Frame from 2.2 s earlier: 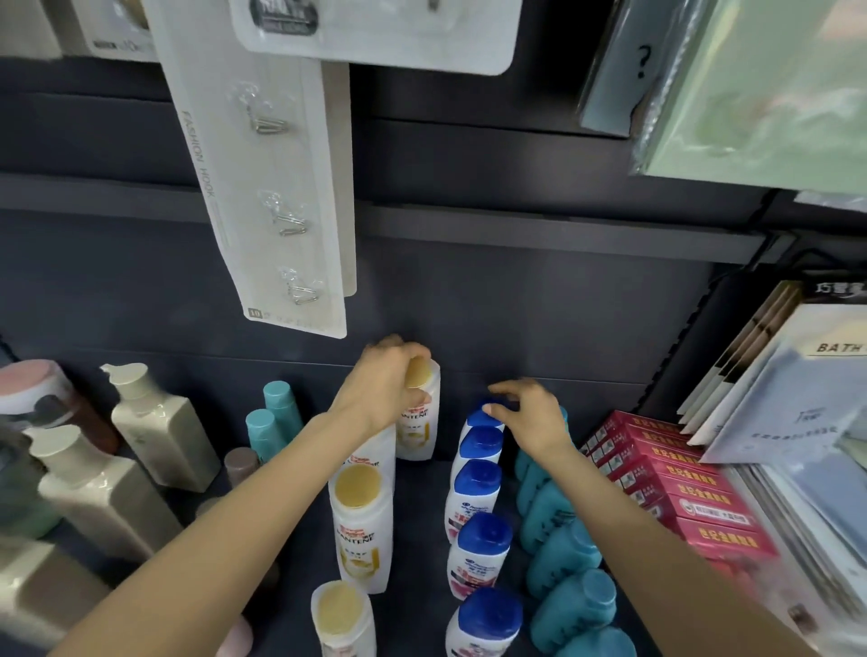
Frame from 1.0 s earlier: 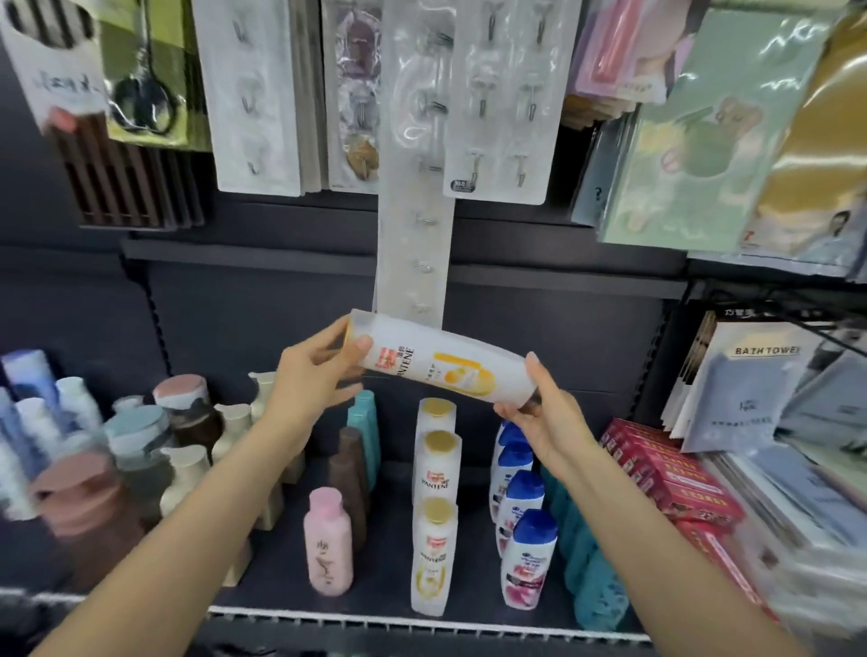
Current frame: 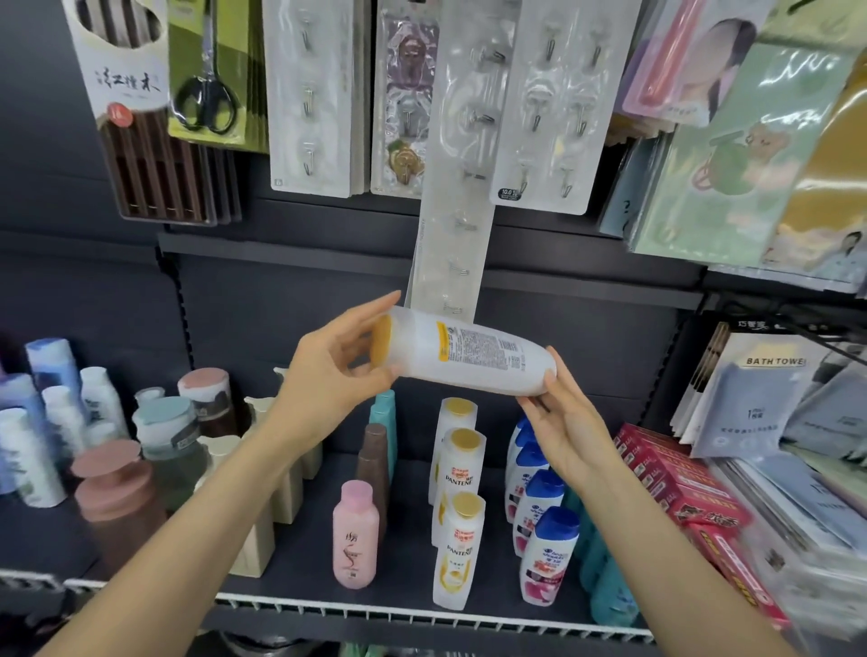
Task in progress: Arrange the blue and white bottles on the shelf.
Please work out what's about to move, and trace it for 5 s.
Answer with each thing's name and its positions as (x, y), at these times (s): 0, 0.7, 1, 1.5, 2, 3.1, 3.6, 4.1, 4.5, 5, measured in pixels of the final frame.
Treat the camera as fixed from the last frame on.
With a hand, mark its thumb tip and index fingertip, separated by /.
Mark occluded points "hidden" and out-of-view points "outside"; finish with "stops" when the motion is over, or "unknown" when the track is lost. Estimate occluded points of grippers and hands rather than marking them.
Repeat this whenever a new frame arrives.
white Pantene bottle with gold cap: (463, 352) (448, 365) (455, 364) (484, 357) (517, 339) (497, 400) (489, 407) (483, 407) (469, 399) (469, 399)
left hand: (394, 373)/(399, 296) (381, 343)/(384, 300) (376, 322)/(384, 312) (441, 332)/(426, 311) (505, 340)/(502, 303) (486, 394)/(477, 369) (476, 401)/(468, 378) (468, 399)/(461, 377) (440, 386)/(438, 379) (396, 431)/(391, 403)
right hand: (540, 371)/(537, 349) (520, 384)/(513, 367) (525, 388)/(521, 372) (539, 368)/(525, 395) (528, 394)/(529, 392) (528, 422)/(525, 408) (523, 421)/(521, 408) (522, 424)/(520, 411) (489, 407)/(484, 391) (448, 417)/(451, 396)

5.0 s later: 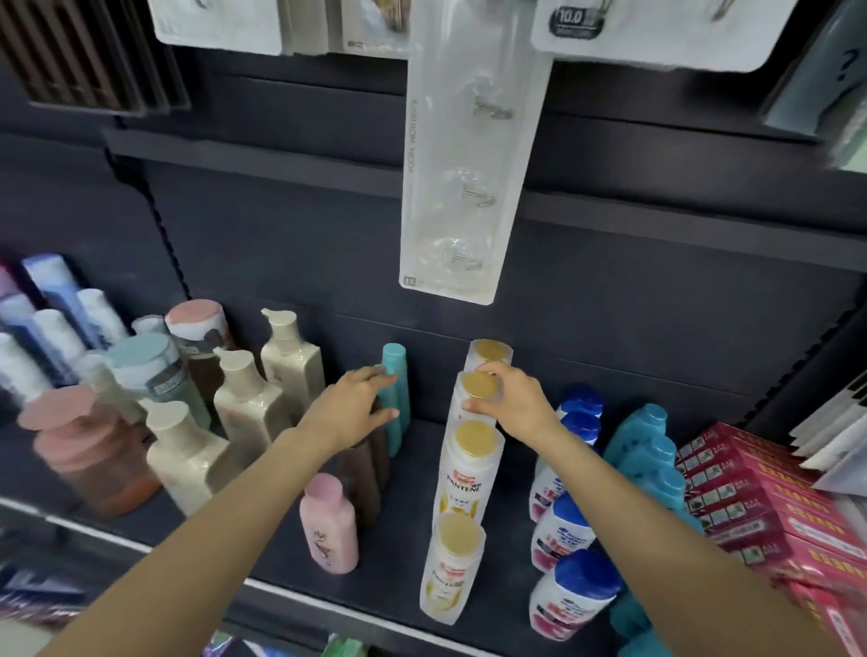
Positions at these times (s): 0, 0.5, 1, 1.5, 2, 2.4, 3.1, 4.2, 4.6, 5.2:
white Pantene bottle with gold cap: (471, 401) (493, 394) (551, 358) (528, 374) (508, 358) (516, 355) (499, 348) (516, 369) (493, 397) (482, 403)
left hand: (396, 408)/(397, 368) (416, 379)/(414, 352) (486, 355)/(463, 340) (427, 342)/(443, 368) (409, 349)/(414, 330) (431, 408)/(416, 311) (408, 374)/(398, 312) (471, 423)/(466, 425) (469, 422)/(464, 432) (468, 425)/(462, 433)
right hand: (462, 401)/(472, 370) (511, 368)/(523, 345) (660, 338)/(660, 330) (652, 356)/(640, 336) (638, 346)/(614, 344) (635, 353)/(623, 335) (621, 341)/(603, 321) (534, 346)/(572, 318) (481, 387)/(498, 356) (469, 401)/(486, 376)

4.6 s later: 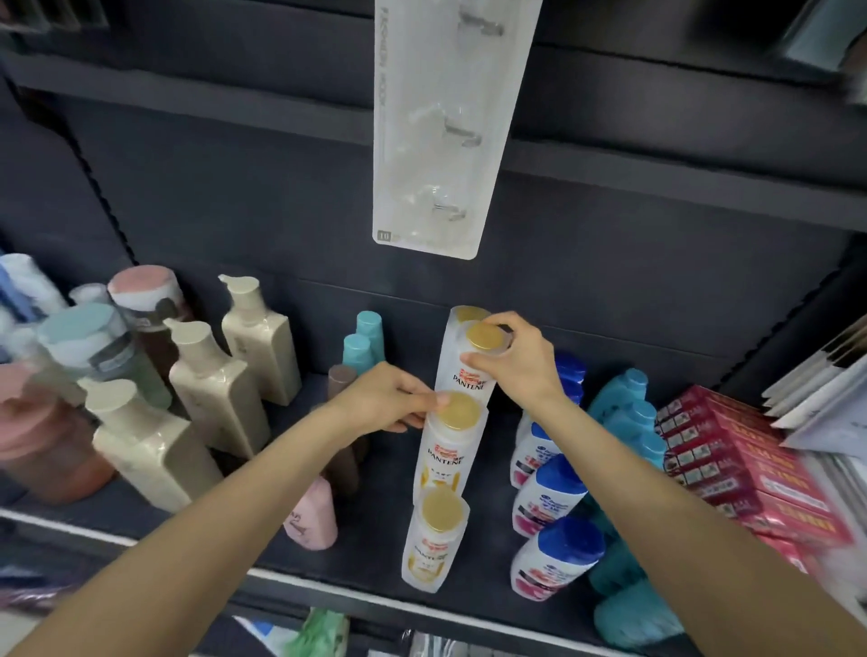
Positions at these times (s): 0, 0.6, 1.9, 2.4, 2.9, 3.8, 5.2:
white Pantene bottle with gold cap: (448, 444) (448, 444) (395, 352) (404, 355) (332, 368) (383, 374) (472, 465)
left hand: (450, 393)/(445, 403) (449, 396)/(443, 404) (303, 284)/(308, 264) (265, 284)/(295, 255) (223, 333)/(222, 243) (354, 302)/(326, 248) (491, 432)/(456, 381)
right hand: (463, 356)/(480, 323) (450, 371)/(468, 344) (503, 378)/(481, 405) (547, 381)/(532, 353) (498, 434)/(529, 324) (519, 400)/(501, 401) (551, 455)/(556, 410)

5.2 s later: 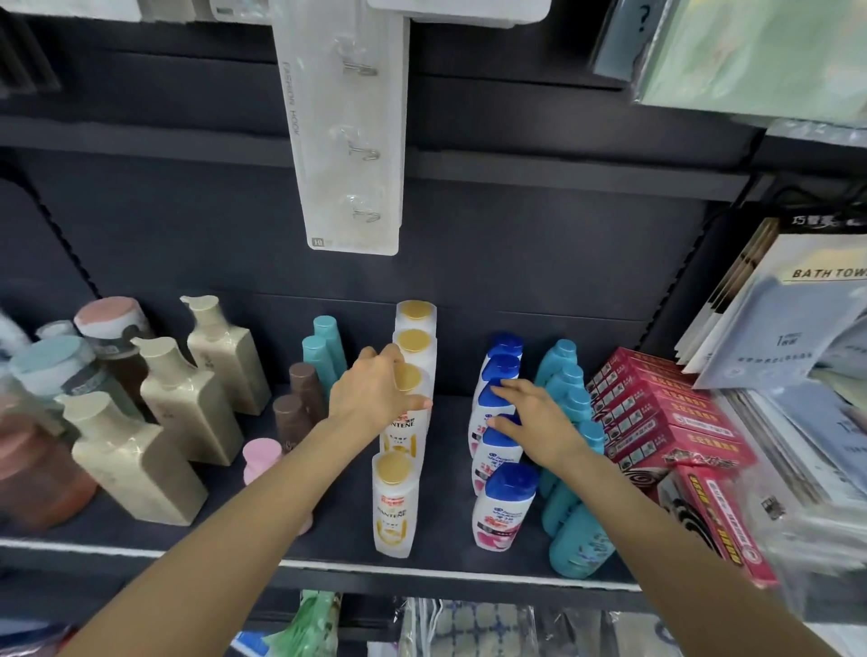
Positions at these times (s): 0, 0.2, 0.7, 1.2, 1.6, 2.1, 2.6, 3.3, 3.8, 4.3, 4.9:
white Pantene bottle with gold cap: (405, 416) (410, 419) (358, 524) stops
white Pantene bottle with gold cap: (394, 504) (394, 504) (394, 504) (393, 504) (370, 445) (363, 430) (365, 431) (361, 414) (385, 413) (379, 455) (394, 482)
left hand: (432, 399)/(400, 361) (430, 399)/(400, 359) (409, 444)/(405, 422) (396, 486)/(402, 447) (315, 426)/(307, 390) (233, 460)/(243, 412) (226, 499)/(220, 412) (236, 486)/(227, 403) (274, 447)/(263, 394) (386, 430)/(366, 393) (412, 467)/(395, 426)
right hand: (489, 414)/(492, 378) (489, 413)/(491, 377) (492, 458)/(496, 431) (509, 488)/(501, 456) (458, 469)/(460, 459) (472, 456)/(452, 461) (472, 467)/(468, 398) (474, 436)/(474, 366) (473, 418)/(469, 429) (487, 471)/(489, 437) (501, 481)/(495, 455)

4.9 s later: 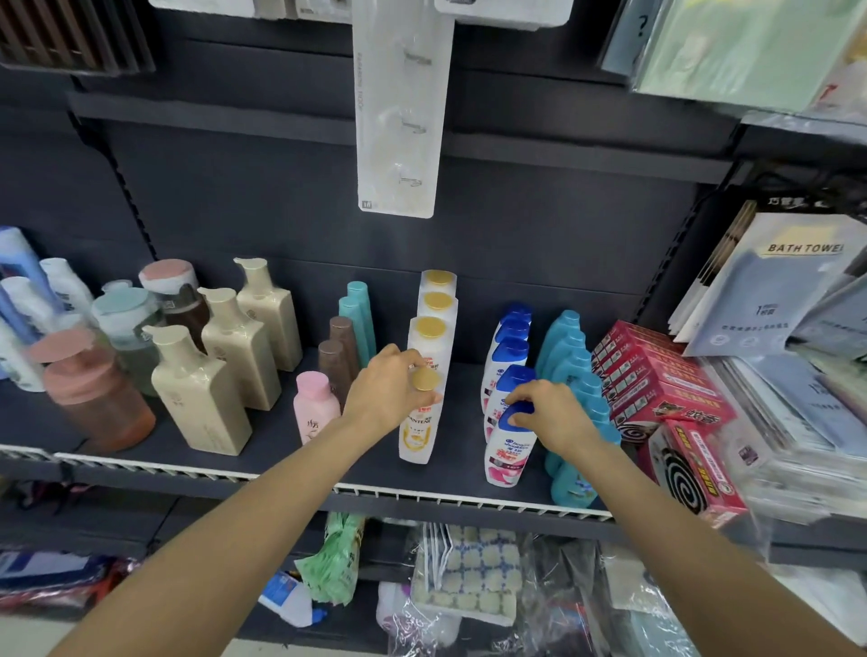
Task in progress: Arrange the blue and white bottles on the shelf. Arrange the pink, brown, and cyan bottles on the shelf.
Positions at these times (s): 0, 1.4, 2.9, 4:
small pink bottle: (316, 409) (319, 423) (232, 312) (262, 291)
left hand: (440, 395)/(425, 364) (322, 395)/(328, 373) (161, 312)/(171, 287) (193, 328)/(192, 279)
right hand: (513, 415)/(508, 395) (412, 390)/(410, 367) (333, 309)/(330, 297) (349, 277)/(358, 251)

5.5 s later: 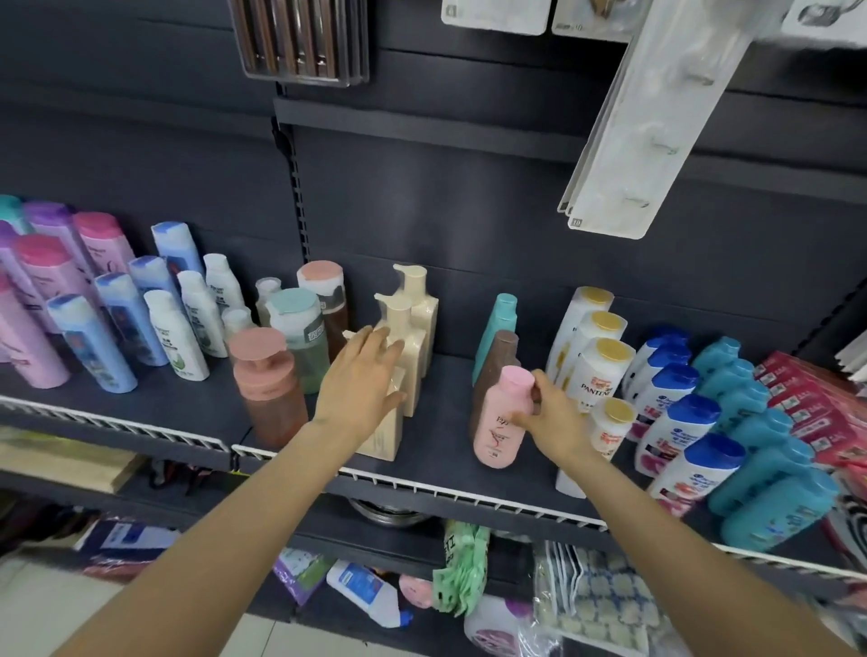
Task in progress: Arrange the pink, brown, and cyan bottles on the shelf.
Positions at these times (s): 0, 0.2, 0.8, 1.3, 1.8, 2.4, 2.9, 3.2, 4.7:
brown bottle: (484, 397) (484, 397) (484, 397) (492, 379) (475, 345) (495, 281) (485, 269) (479, 271) (508, 312)
left hand: (406, 385)/(402, 332) (407, 385)/(403, 329) (407, 372)/(404, 327) (416, 325)/(413, 294) (414, 330)/(408, 297) (438, 259)/(437, 291) (433, 269)/(425, 236) (421, 292)/(433, 229) (408, 307)/(412, 291)
right hand: (510, 418)/(518, 393) (504, 423)/(507, 393) (501, 394)/(513, 380) (498, 374)/(499, 355) (498, 303)/(500, 291) (569, 242)/(554, 242) (566, 254)/(559, 242) (551, 269)/(547, 246) (539, 258)/(548, 248)

